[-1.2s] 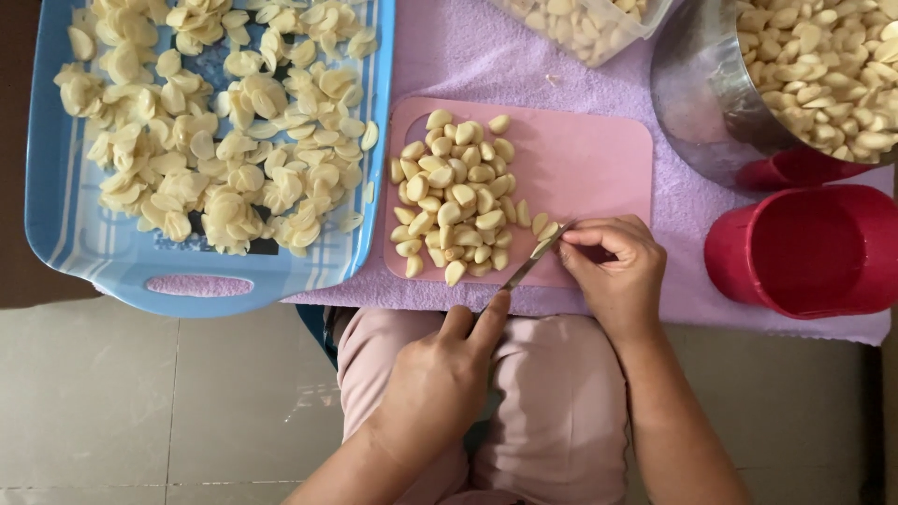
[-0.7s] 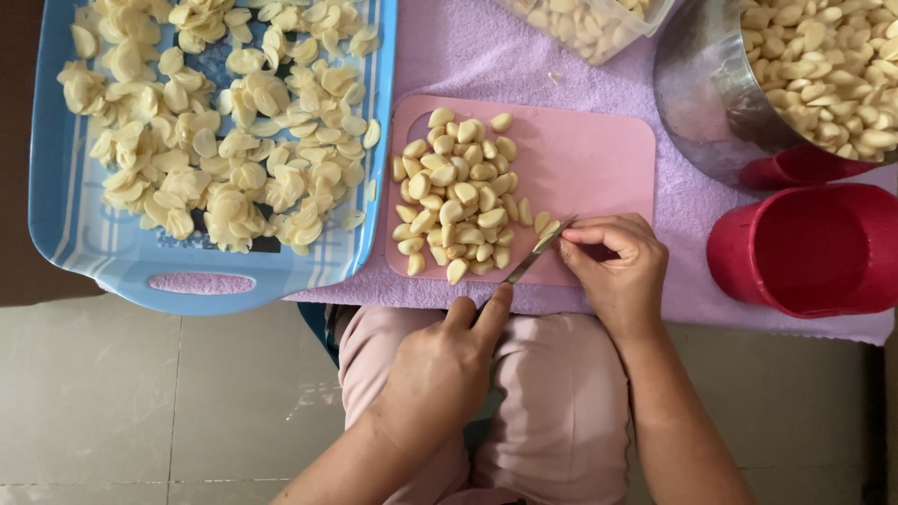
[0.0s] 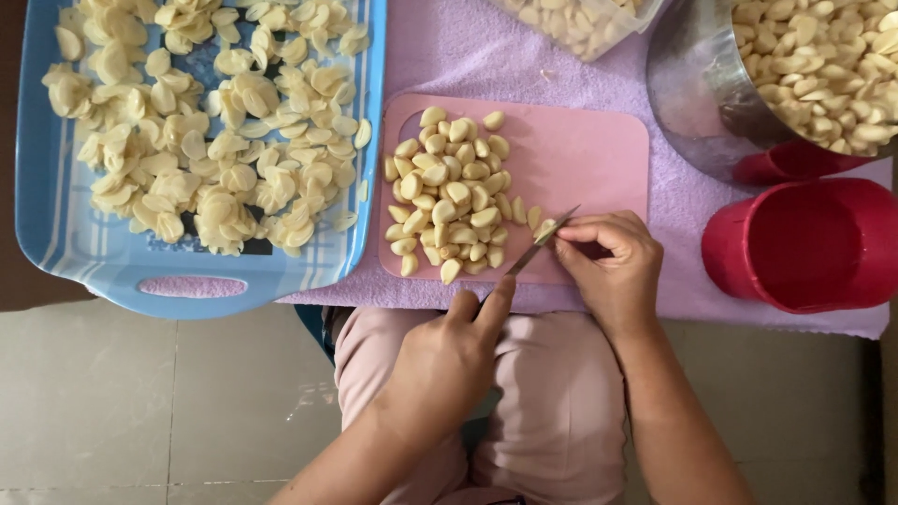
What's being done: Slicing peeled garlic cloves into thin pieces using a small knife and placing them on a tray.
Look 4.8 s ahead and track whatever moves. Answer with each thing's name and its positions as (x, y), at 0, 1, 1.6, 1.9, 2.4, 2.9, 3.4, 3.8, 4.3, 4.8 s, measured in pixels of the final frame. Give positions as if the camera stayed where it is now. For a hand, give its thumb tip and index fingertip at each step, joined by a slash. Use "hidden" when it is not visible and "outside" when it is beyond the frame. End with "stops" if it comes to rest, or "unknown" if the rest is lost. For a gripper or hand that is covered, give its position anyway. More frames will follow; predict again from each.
left hand: (482, 347)/(503, 280) (480, 339)/(501, 279) (488, 333)/(507, 274) (493, 317)/(505, 276) (483, 339)/(500, 281) (488, 314)/(507, 270) (488, 327)/(502, 280) (485, 330)/(499, 283) (490, 313)/(504, 285) (498, 309)/(511, 278)

